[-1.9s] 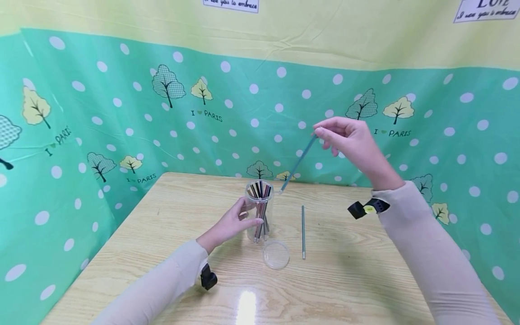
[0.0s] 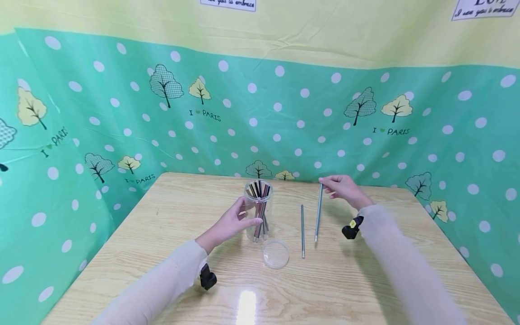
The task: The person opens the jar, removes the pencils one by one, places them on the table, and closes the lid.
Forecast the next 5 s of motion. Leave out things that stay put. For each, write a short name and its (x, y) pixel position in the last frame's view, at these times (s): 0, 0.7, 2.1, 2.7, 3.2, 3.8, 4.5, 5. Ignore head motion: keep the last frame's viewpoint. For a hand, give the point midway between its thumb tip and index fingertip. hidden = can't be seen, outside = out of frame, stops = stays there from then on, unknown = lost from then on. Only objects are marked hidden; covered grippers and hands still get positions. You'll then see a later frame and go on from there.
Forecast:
green striped pencil: (318, 214) (311, 227) (307, 233) stops
right hand: (318, 182) (310, 199) (303, 207) (302, 207) (302, 208) (304, 201) (299, 185) (287, 179)

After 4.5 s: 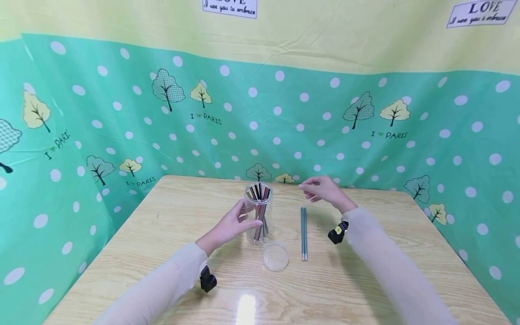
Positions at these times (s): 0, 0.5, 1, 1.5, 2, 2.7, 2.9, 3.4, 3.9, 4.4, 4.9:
right hand: (298, 188) (287, 182) (273, 185) (261, 197) (254, 203) (253, 206) (253, 206) (253, 204) (253, 200) (254, 193) (257, 185)

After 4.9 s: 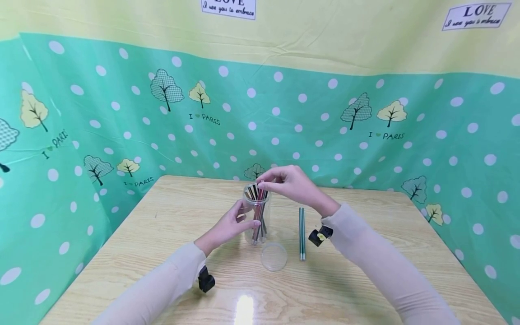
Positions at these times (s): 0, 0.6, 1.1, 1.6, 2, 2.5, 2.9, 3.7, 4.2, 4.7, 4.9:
red striped pencil: (259, 209) (260, 201) (267, 186) (280, 168) (293, 164) (310, 180) (316, 201) (311, 230) (308, 233) stops
right hand: (255, 185) (260, 172) (270, 159) (291, 139) (305, 133) (314, 147) (318, 167) (310, 199) (306, 205) (302, 208) (302, 209)

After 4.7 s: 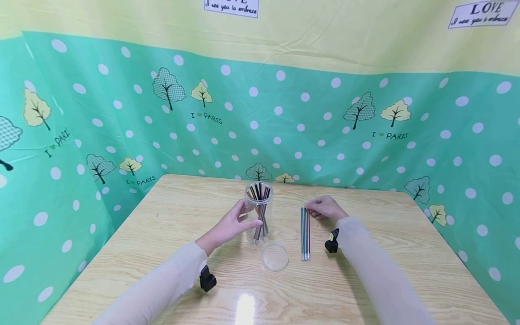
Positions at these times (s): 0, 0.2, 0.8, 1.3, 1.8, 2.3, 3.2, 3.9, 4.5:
right hand: (304, 208) (304, 209) (304, 209) (304, 209) (305, 206) (304, 196) (278, 182) (256, 184) (246, 192)

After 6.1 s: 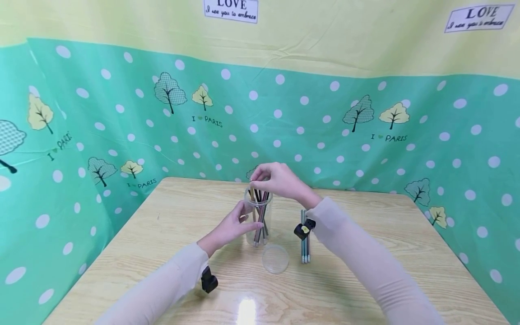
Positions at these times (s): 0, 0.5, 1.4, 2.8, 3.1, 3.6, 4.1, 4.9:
yellow striped pencil: (257, 211) (256, 197) (273, 168) (309, 203) (313, 215) (316, 232) (314, 235) (311, 237)
right hand: (248, 184) (253, 167) (281, 136) (313, 170) (317, 183) (317, 203) (314, 211) (309, 218)

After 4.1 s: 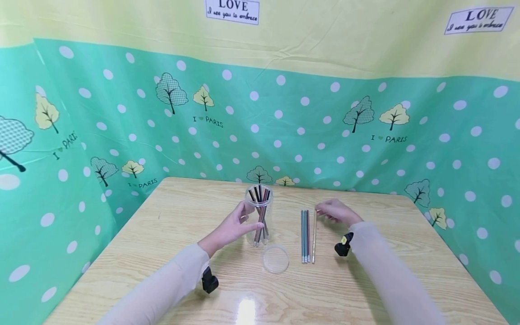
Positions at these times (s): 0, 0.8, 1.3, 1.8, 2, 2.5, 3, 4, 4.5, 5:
right hand: (314, 211) (309, 218) (308, 218) (308, 218) (309, 214) (308, 201) (293, 189) (256, 184) (246, 191) (245, 192)

